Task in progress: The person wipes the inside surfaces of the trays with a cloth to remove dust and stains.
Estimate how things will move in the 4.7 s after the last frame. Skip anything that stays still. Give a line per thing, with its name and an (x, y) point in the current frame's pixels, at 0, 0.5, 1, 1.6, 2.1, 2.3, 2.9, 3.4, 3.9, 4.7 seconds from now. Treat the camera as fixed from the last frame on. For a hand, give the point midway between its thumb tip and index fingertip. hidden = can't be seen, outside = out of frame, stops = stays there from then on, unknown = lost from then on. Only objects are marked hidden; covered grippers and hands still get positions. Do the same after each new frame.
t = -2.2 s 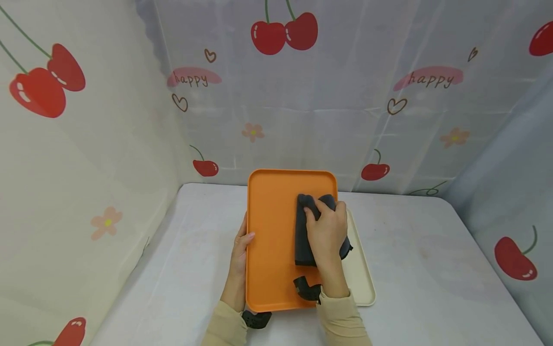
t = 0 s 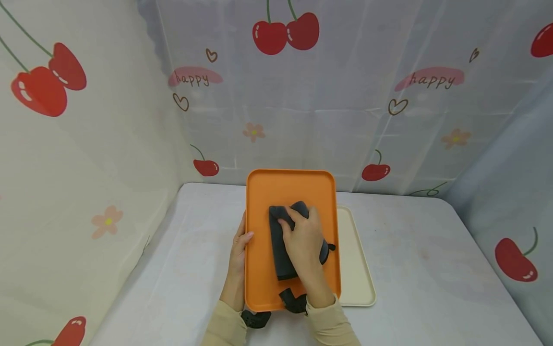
dark gray folded cloth: (296, 240) (316, 238) (331, 239) (330, 240) (313, 244) (305, 245) (280, 253) (281, 253) (285, 253) (323, 248)
right hand: (284, 213) (309, 211) (324, 211) (324, 213) (304, 216) (295, 218) (267, 225) (267, 225) (272, 225) (315, 220)

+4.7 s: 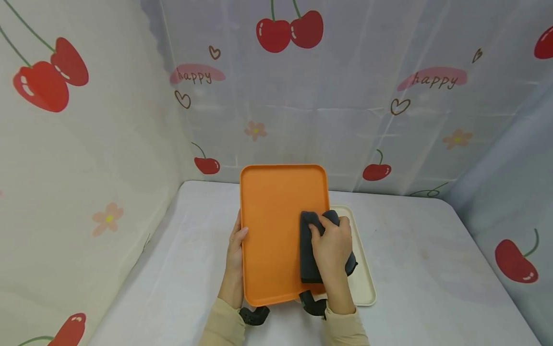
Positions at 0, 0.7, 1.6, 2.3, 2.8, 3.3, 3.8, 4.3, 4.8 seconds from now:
dark gray folded cloth: (324, 247) (330, 247) (303, 250) (277, 258) (279, 258) (300, 255) (327, 252) (332, 253) (330, 255)
right hand: (316, 219) (323, 219) (292, 223) (262, 231) (266, 231) (288, 228) (318, 225) (323, 225) (323, 228)

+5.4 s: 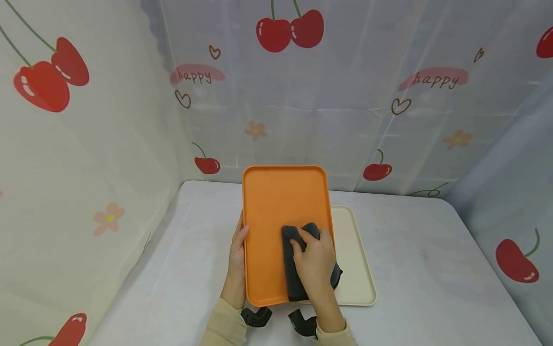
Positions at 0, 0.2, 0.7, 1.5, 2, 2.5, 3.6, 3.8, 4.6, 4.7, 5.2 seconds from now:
dark gray folded cloth: (308, 261) (298, 264) (276, 273) (282, 272) (309, 266) (335, 266) (307, 273) (295, 275) (276, 282) (276, 282) (295, 276)
right hand: (297, 234) (285, 237) (260, 247) (268, 244) (297, 239) (327, 238) (296, 245) (282, 248) (259, 257) (260, 257) (281, 250)

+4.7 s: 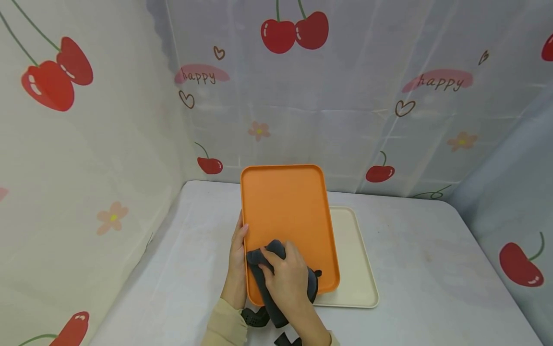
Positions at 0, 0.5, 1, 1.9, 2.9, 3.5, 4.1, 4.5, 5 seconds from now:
dark gray folded cloth: (279, 283) (298, 278) (329, 273) (333, 276) (293, 283) (280, 289) (294, 285) (318, 279) (335, 276)
right hand: (263, 258) (284, 251) (319, 246) (323, 247) (277, 258) (262, 267) (278, 262) (304, 253) (323, 250)

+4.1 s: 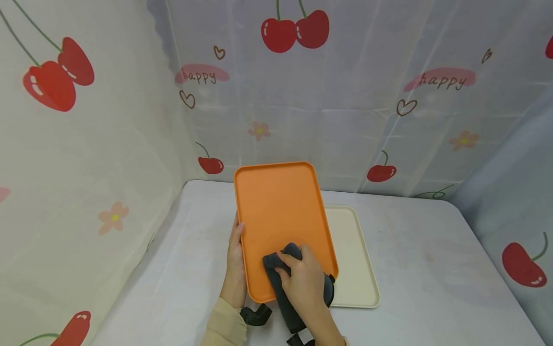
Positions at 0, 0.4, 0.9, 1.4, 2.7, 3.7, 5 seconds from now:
dark gray folded cloth: (295, 285) (319, 279) (336, 276) (331, 279) (280, 296) (291, 300) (360, 281)
right hand: (279, 262) (305, 253) (324, 250) (320, 254) (260, 276) (269, 284) (343, 260)

